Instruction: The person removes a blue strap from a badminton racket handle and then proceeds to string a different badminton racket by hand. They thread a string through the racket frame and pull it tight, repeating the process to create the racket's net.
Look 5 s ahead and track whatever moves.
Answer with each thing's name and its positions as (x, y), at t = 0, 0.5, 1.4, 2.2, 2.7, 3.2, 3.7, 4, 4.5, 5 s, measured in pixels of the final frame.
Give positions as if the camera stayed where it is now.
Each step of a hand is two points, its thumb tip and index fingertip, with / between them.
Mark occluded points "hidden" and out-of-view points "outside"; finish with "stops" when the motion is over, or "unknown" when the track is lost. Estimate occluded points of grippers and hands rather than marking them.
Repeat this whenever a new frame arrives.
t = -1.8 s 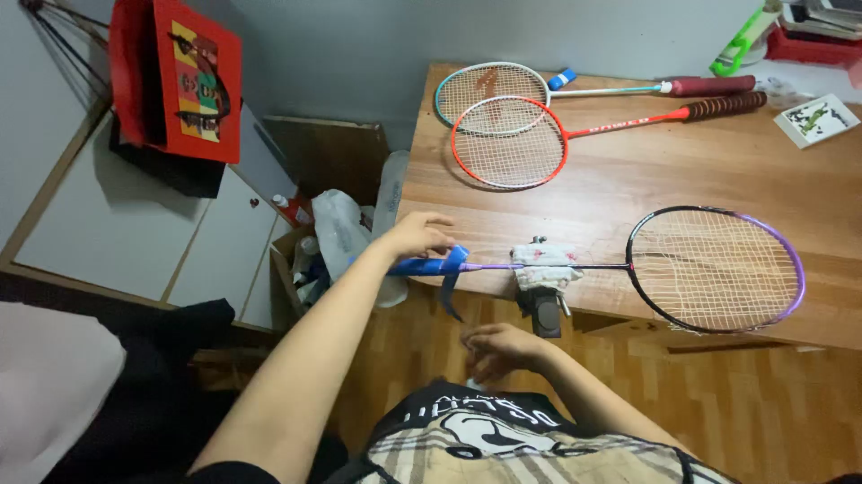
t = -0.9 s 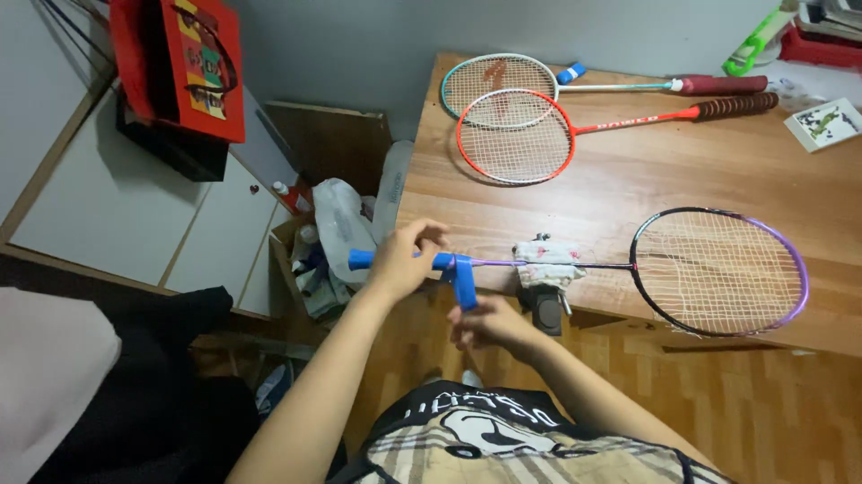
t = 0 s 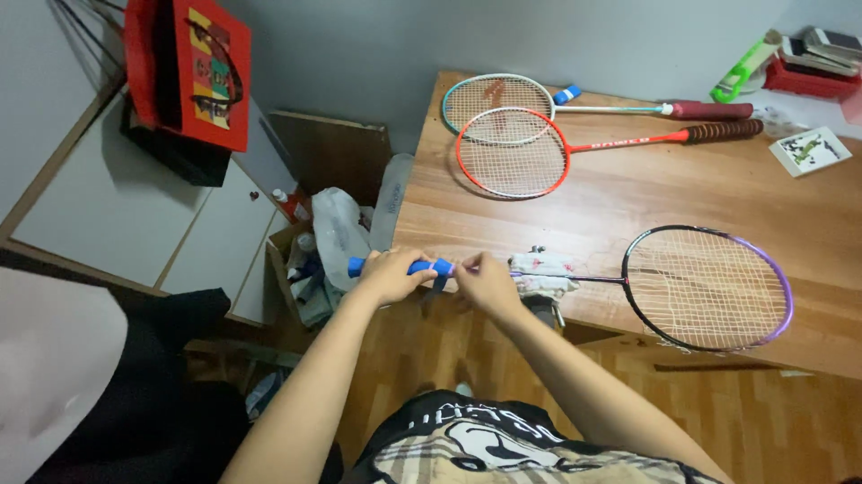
blue grip strap: (436, 270) (416, 274) (437, 275) (421, 261) (433, 296) (427, 313) (413, 270) (418, 262) (420, 270) (429, 314)
left hand: (433, 277)/(428, 263) (428, 274)/(426, 260) (437, 278)/(437, 255) (415, 273)/(435, 236) (410, 266)/(422, 234) (420, 266)/(423, 246) (419, 272)/(418, 234) (412, 270)/(414, 231) (403, 276)/(417, 240) (405, 284)/(405, 258)
right hand: (459, 261)/(461, 262) (447, 250)/(430, 261) (468, 342)/(453, 329) (440, 236)/(445, 254) (466, 363)/(443, 347) (528, 404)/(520, 402) (447, 263)/(444, 268) (427, 252)/(420, 260) (436, 288)/(417, 288) (552, 415)/(552, 424)

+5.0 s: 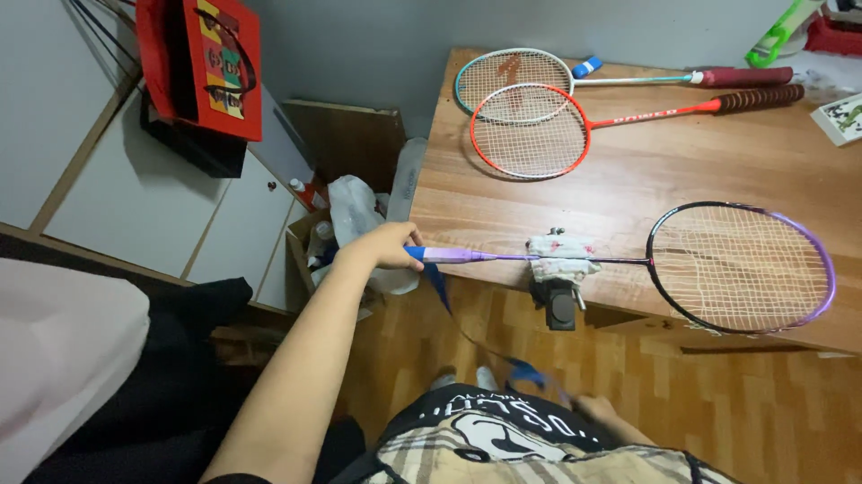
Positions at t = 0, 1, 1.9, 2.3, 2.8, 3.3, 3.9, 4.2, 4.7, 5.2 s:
blue grip strap: (444, 298) (457, 289) (404, 251) (404, 248) (473, 313) (459, 309) (401, 250) (407, 254) (457, 317) (401, 255)
left hand: (419, 269)/(418, 243) (415, 243)/(429, 228) (419, 231)/(422, 218) (417, 233)/(425, 214) (414, 239)/(418, 225) (415, 239)/(409, 257) (403, 234)/(404, 221) (394, 230)/(403, 222) (399, 234)/(406, 233) (398, 235)/(409, 235)
right hand: (571, 397)/(571, 405) (477, 341)/(468, 326) (437, 250)/(439, 246) (415, 262)/(409, 261) (535, 375)/(526, 377) (546, 375)/(557, 390) (407, 246)/(402, 255) (410, 285)/(397, 281) (565, 405)/(555, 394) (454, 302)/(454, 280)

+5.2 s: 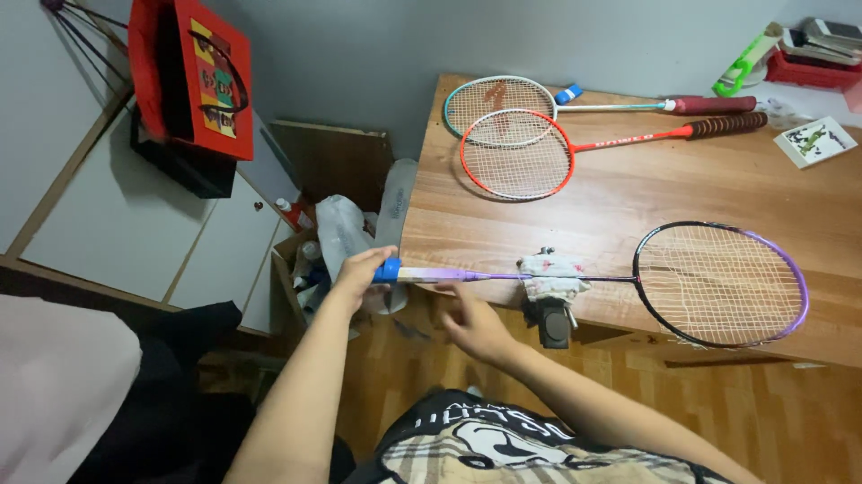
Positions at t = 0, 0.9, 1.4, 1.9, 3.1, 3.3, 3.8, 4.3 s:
blue grip strap: (389, 272) (430, 325) (434, 317) (388, 259) (417, 323) (407, 316) (390, 253) (385, 246)
left hand: (387, 252)/(397, 252) (381, 246)/(394, 239) (384, 257)/(397, 272) (385, 237)/(394, 233) (374, 256)/(372, 255) (374, 240)/(383, 243) (382, 239)/(369, 225) (371, 230)/(384, 227)
right hand: (443, 317)/(442, 296) (467, 388)/(453, 384) (583, 438)/(587, 433) (402, 280)/(409, 256) (477, 353)/(479, 354) (408, 294)/(409, 297) (383, 257)/(381, 262) (382, 248)/(385, 255)

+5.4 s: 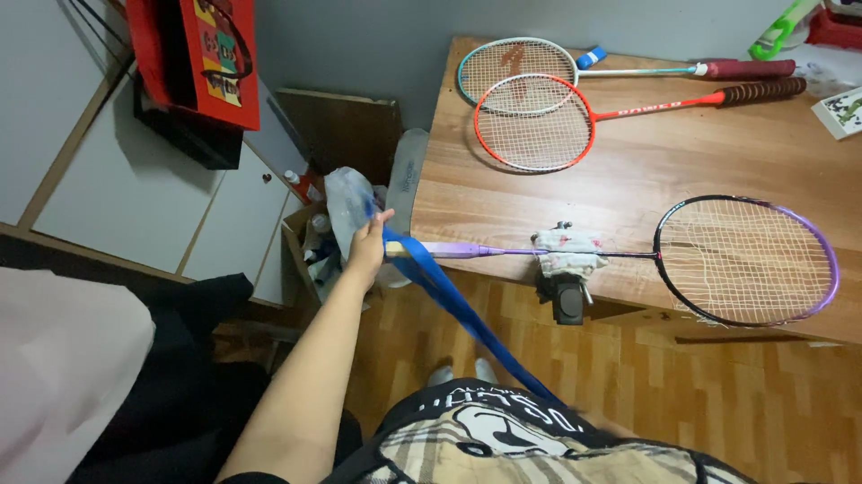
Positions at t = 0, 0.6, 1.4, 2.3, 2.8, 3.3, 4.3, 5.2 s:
blue grip strap: (451, 298) (452, 318) (384, 250) (420, 340) (534, 130) (691, 85) (563, 135) (588, 141)
left hand: (378, 212)/(394, 211) (378, 220)/(384, 221) (378, 211)/(377, 207) (416, 322)/(431, 323) (429, 189)/(403, 202) (586, 204)/(592, 204) (524, 238)/(506, 239) (592, 102)/(603, 103)
right hand: (562, 417)/(561, 414) (579, 413)/(580, 413) (396, 267)/(397, 255) (449, 364)/(430, 365) (583, 150)/(577, 155) outside (737, 197)/(721, 189) (783, 273)/(786, 260)

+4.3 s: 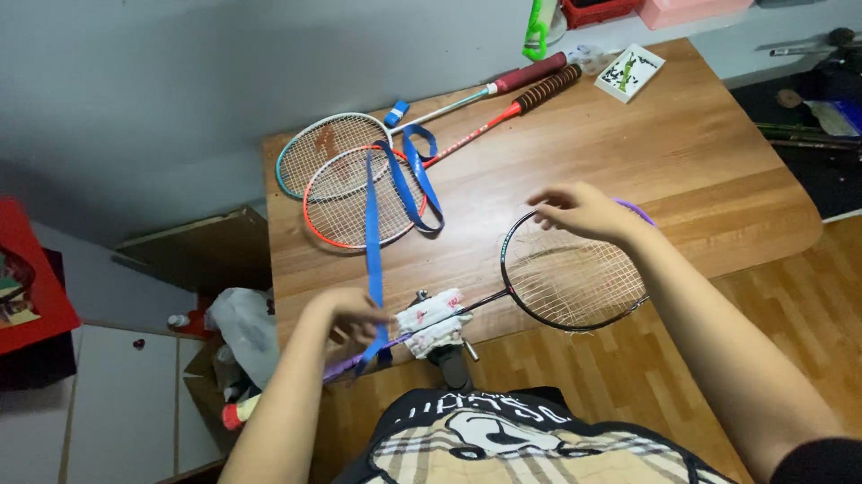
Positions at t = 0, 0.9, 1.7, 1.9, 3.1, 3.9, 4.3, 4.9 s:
thin white racket string: hidden hidden (606, 328) (597, 319) (570, 345) (558, 348) (531, 264) (525, 272)
left hand: (392, 315)/(380, 320) (376, 185)/(388, 181) (518, 263)/(525, 267) (568, 303)/(571, 329) (568, 357)/(565, 359) (563, 373)/(559, 376) (509, 306)/(513, 315) (479, 285)/(481, 270)
right hand: (541, 215)/(530, 209) (602, 271)/(600, 257) (624, 342)/(613, 340) (627, 342)/(618, 334) (521, 225)/(520, 213) (506, 239)/(502, 232) (511, 229)/(512, 231) (495, 236)/(500, 234)

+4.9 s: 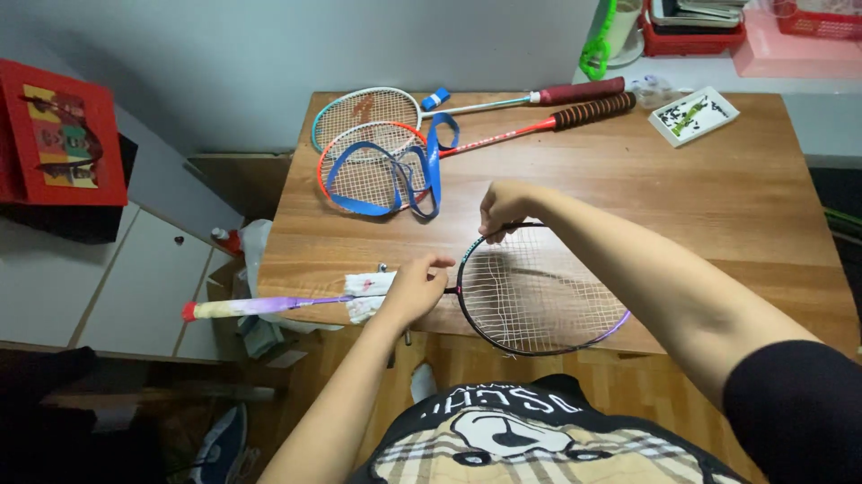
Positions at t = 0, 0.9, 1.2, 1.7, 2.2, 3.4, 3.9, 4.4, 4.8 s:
thin white racket string: (496, 276) (496, 269) (491, 267) (486, 241) (478, 223) (463, 206) (458, 203) (503, 169) (479, 220)
left hand: (441, 273)/(450, 260) (484, 239)/(484, 240) (463, 224)/(474, 233) (476, 225)/(478, 213) (478, 212)/(480, 199) (453, 178)/(458, 192) (438, 161)/(446, 170) (476, 218)/(471, 206) (476, 220)/(474, 219)
right hand: (481, 233)/(486, 234) (487, 228)/(484, 234) (479, 226)/(483, 230) (480, 214)/(482, 229) (478, 231)/(478, 231) (460, 208)/(476, 190) (461, 211)/(469, 213) (519, 92)/(526, 89) (467, 180)/(466, 178)

